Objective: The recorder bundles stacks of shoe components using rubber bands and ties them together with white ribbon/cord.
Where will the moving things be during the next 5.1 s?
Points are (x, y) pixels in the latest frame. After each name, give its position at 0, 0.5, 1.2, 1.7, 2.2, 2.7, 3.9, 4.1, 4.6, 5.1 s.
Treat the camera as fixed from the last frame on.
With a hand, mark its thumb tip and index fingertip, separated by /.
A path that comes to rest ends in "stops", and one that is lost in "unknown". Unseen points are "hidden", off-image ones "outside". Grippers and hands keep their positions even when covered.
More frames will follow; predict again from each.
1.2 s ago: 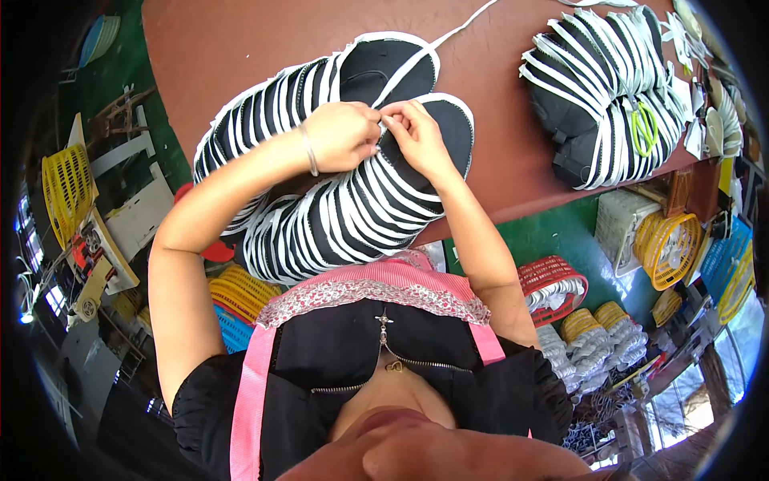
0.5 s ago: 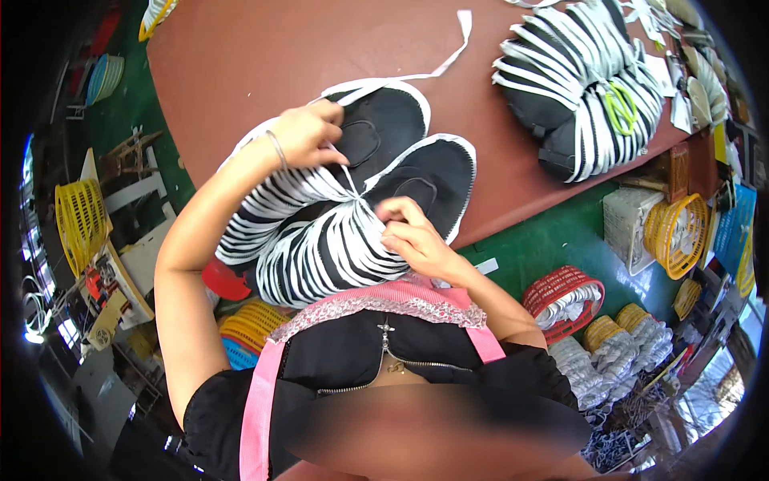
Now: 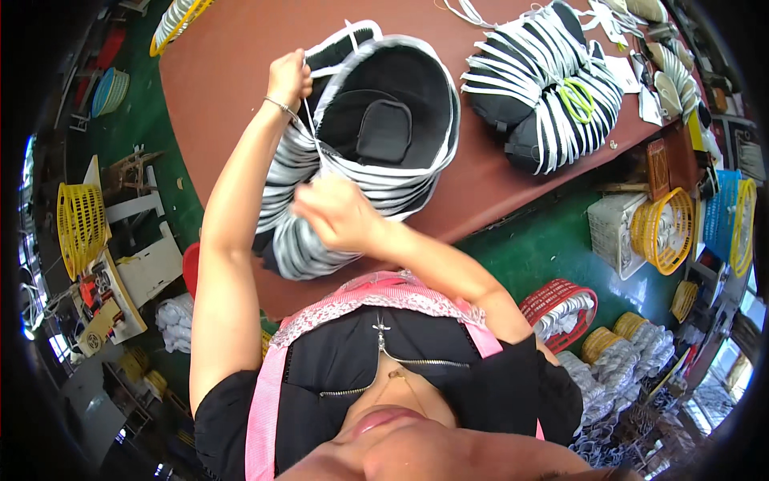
large bundle of black shoe uppers with white trim: (348, 162) (369, 175) (366, 173) (366, 173) (366, 173) (366, 173) (366, 173) (366, 165) (383, 163) (383, 163)
white ribbon: (312, 130) (375, 82) (403, 100) (379, 135) (390, 136) (395, 131) (390, 144) (387, 143) (368, 210) (384, 191)
green-handled scissors: (574, 99) (574, 99) (574, 99) (574, 99) (574, 99) (574, 99) (574, 99) (574, 99) (561, 96) (429, 171)
left hand: (301, 49)/(301, 63) (410, 129)/(394, 121) (400, 123)/(416, 96) (379, 129)/(384, 123) (386, 139)/(388, 131) (389, 134)/(393, 126) (382, 123)/(386, 114) (379, 119)/(389, 111) (350, 225)/(340, 222) (396, 249)/(385, 239)
right hand: (297, 209)/(308, 208) (452, 114)/(431, 130) (383, 141)/(383, 140) (398, 135)/(389, 132) (408, 136)/(400, 132) (402, 134)/(405, 134) (392, 173)/(390, 170) (399, 183)/(390, 176) (565, 102)/(568, 88) (426, 184)/(433, 157)

